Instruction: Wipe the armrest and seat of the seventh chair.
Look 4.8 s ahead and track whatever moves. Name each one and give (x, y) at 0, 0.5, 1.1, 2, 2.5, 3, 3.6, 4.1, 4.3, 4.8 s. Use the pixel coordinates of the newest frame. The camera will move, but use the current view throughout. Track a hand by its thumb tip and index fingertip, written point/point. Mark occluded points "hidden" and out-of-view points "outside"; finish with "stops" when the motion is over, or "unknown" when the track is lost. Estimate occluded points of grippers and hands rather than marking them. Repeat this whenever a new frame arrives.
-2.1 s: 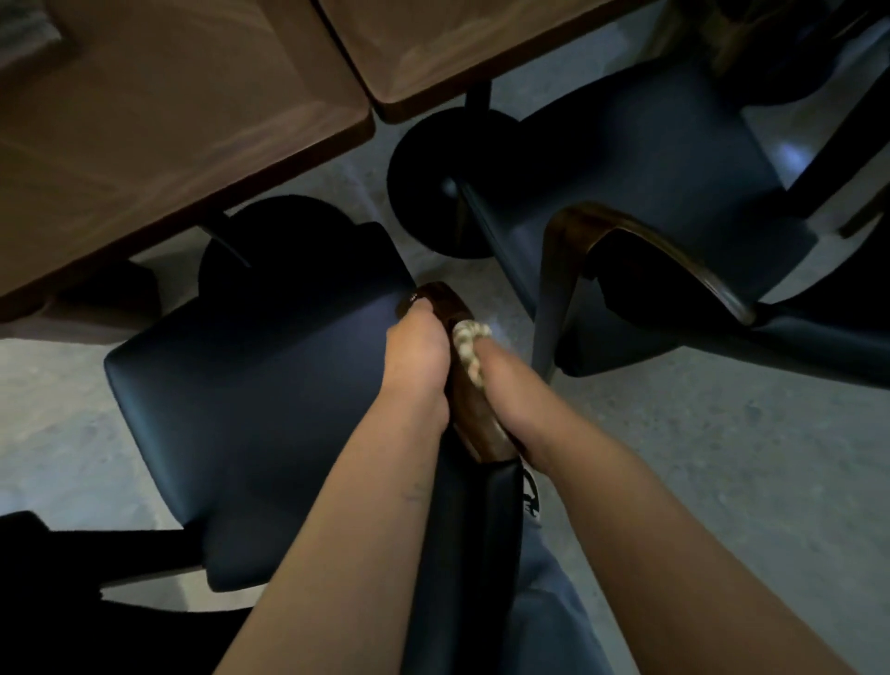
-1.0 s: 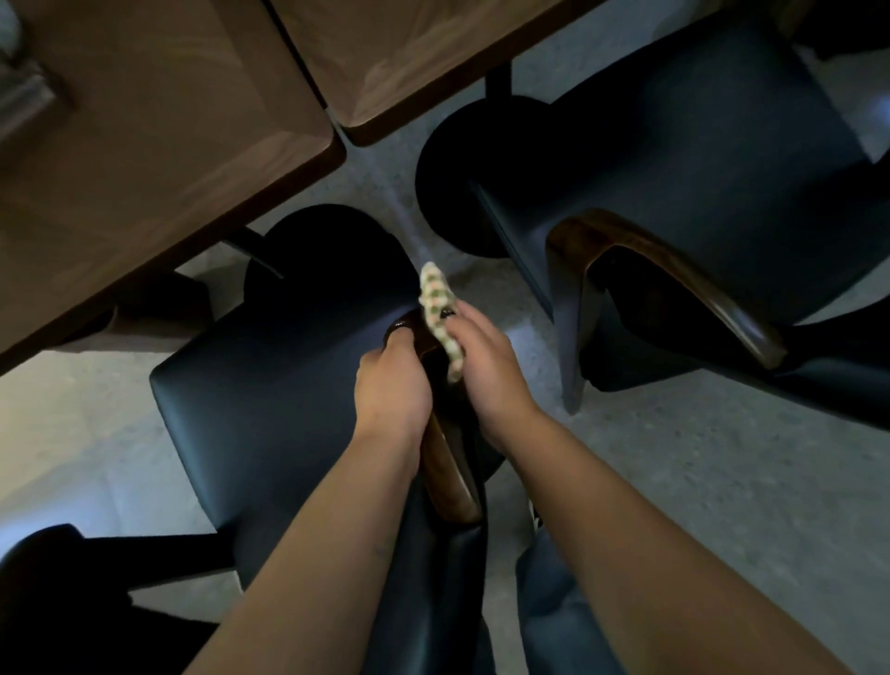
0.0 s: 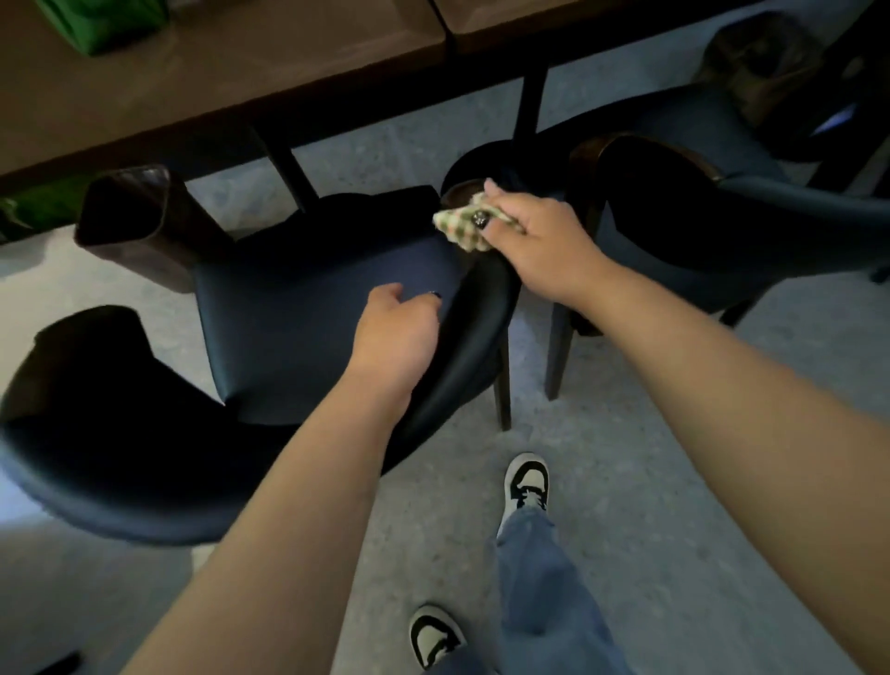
green and beige checkered cloth: (466, 224) (412, 336) (413, 353) (363, 415) (148, 470) (75, 370) (137, 325) (95, 352) (154, 360) (147, 366)
left hand: (433, 292)/(403, 283) (329, 420)/(331, 440) (328, 419)/(330, 440) (161, 448)/(178, 394) outside outside/(39, 361) (57, 324)/(78, 330) (57, 324)/(81, 329) (53, 321)/(81, 332) (55, 317)/(86, 333)
right hand: (484, 222)/(474, 197) (433, 331)/(440, 330) (415, 372)/(421, 361) (305, 447)/(321, 427) (59, 492)/(119, 460) outside/(17, 329) (134, 330)/(117, 361) (98, 351)/(95, 383) (152, 360)/(161, 388) (145, 371)/(141, 398)

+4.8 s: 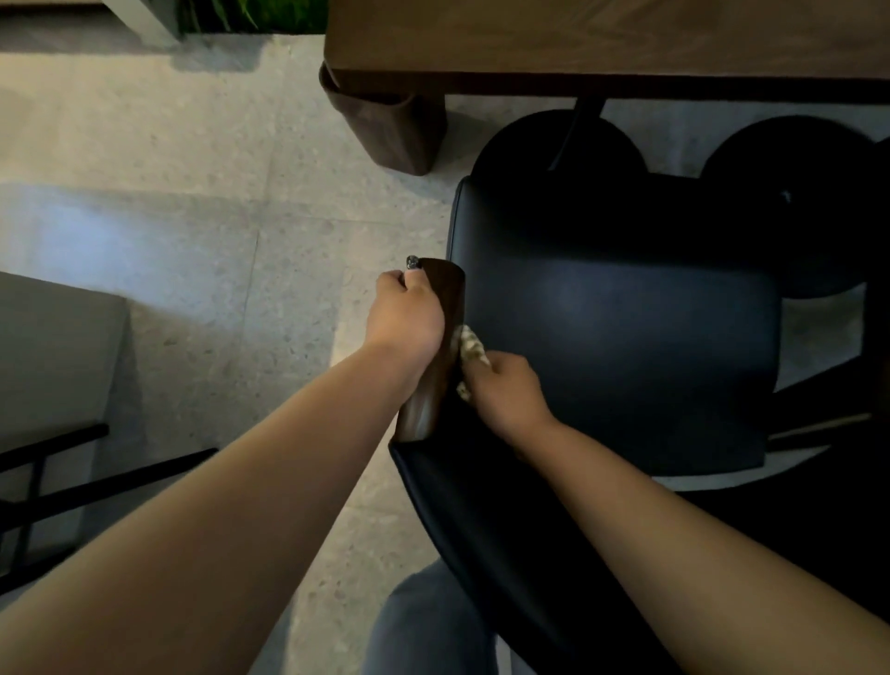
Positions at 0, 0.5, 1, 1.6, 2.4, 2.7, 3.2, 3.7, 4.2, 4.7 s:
green and beige checkered cloth: (470, 352) (462, 429) (566, 549) outside (590, 492) (495, 404) (517, 434) (671, 493) (817, 462) hidden
left hand: (406, 262)/(406, 274) (417, 381)/(426, 348) (426, 459)/(366, 424) (425, 454)/(398, 439) (388, 421)/(402, 434) (387, 423)/(406, 437) (392, 420)/(412, 437) (393, 419)/(406, 433) stops
right hand: (462, 353)/(460, 390) (473, 435)/(451, 457) (605, 578)/(560, 554) outside (598, 493)/(598, 504) (492, 404)/(482, 418) (489, 400)/(483, 406) (681, 485)/(662, 495) (848, 454)/(842, 462) (642, 496)/(618, 482)

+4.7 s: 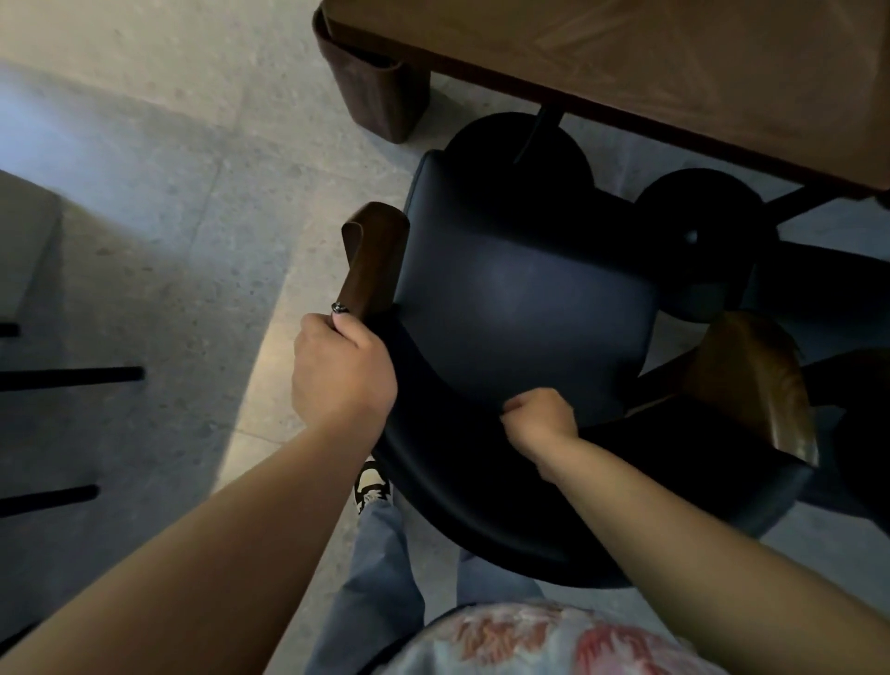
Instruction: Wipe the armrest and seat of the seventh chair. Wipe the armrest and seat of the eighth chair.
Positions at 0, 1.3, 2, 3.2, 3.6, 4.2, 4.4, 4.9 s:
left hand: (330, 314)/(336, 329) (398, 334)/(395, 287) unknown
right hand: (513, 417)/(500, 408) (644, 360)/(627, 324) unknown

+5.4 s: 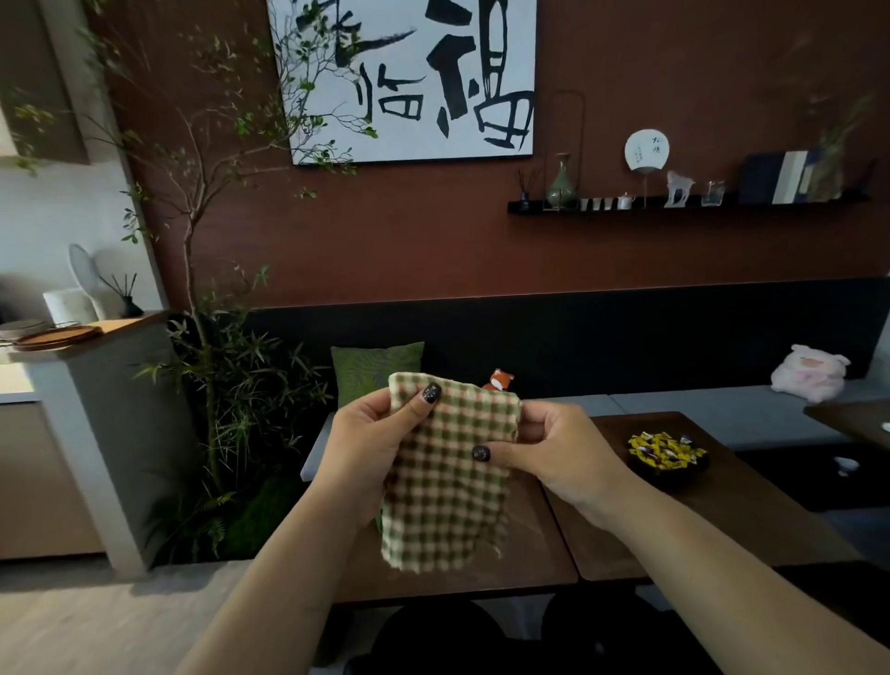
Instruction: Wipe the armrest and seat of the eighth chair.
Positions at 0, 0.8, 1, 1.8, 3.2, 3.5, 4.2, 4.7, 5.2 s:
green and beige checkered cloth: (446, 470) (483, 475) (489, 472) (582, 595) outside outside outside outside outside
left hand: (437, 393)/(445, 396) (453, 444)/(449, 416) (452, 441)/(453, 426) (524, 564)/(503, 537) outside outside outside outside outside
right hand: (478, 453)/(475, 418) (499, 456)/(493, 417) (504, 442)/(502, 435) (591, 568)/(591, 554) outside outside outside outside outside

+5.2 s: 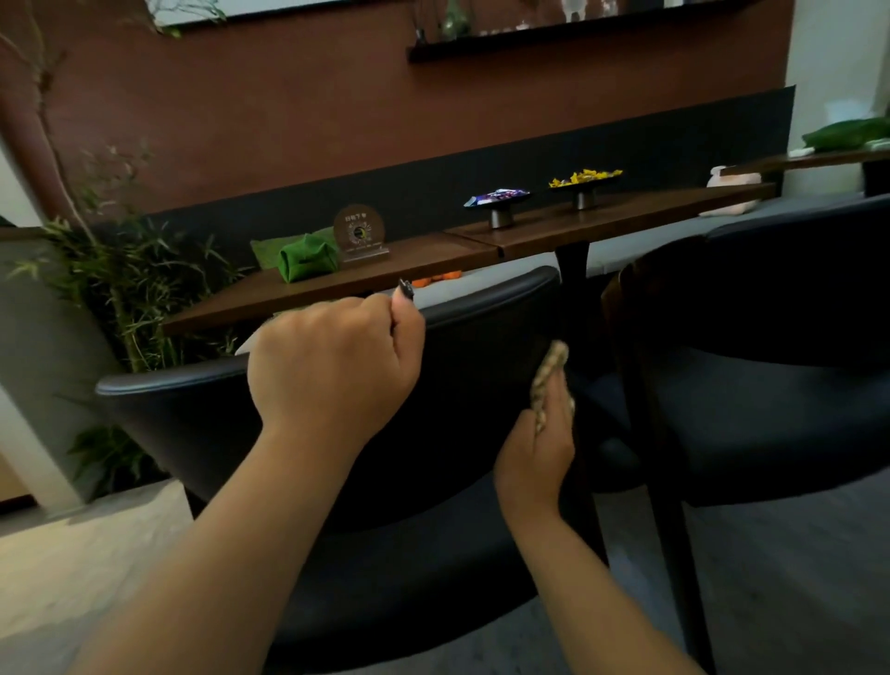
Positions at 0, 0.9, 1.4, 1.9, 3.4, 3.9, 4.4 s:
green and beige checkered cloth: (548, 379) (506, 262) (462, 421) (411, 515) (229, 417) (276, 500) (252, 495)
left hand: (394, 281)/(382, 355) (304, 425)/(201, 475) (265, 493)/(280, 491) (213, 539)/(305, 518) (191, 530)/(301, 487) (167, 544)/(281, 499) (166, 548)/(279, 502)
right hand: (527, 411)/(555, 360) (513, 316)/(507, 257) (467, 455)/(438, 427) (423, 539)/(386, 529) (231, 477)/(208, 453) (276, 544)/(260, 512) (250, 546)/(231, 510)

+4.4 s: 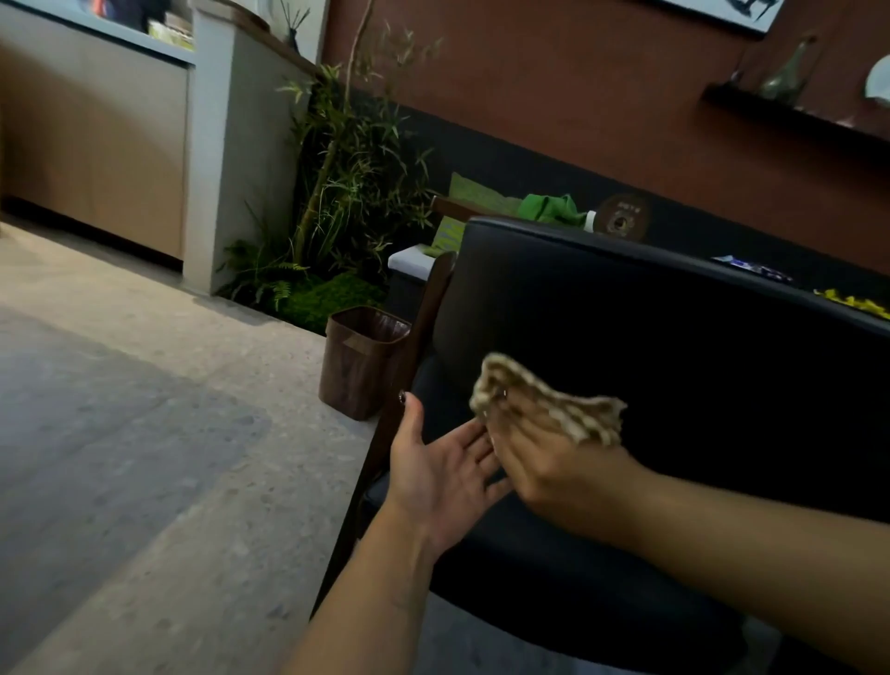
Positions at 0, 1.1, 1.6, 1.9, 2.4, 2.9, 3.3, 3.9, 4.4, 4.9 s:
green and beige checkered cloth: (535, 401) (513, 227) (470, 247) (450, 271) (462, 357) (382, 485) (423, 512) (599, 588) (746, 640) outside
left hand: (416, 390)/(503, 417) (389, 398)/(482, 411) (388, 399)/(483, 408) (388, 395)/(477, 406) (343, 422)/(433, 419) (352, 489)/(369, 481) (383, 521)/(390, 517) (483, 554)/(452, 545) (487, 556)/(456, 548) (464, 548)/(393, 547)
right hand: (516, 444)/(499, 399) (447, 263)/(457, 230) (431, 297)/(442, 289) (417, 312)/(417, 307) (459, 406)/(447, 385) (386, 503)/(386, 453) (429, 545)/(420, 501) (618, 624)/(602, 572) (736, 669)/(749, 629) (675, 670)/(662, 662)

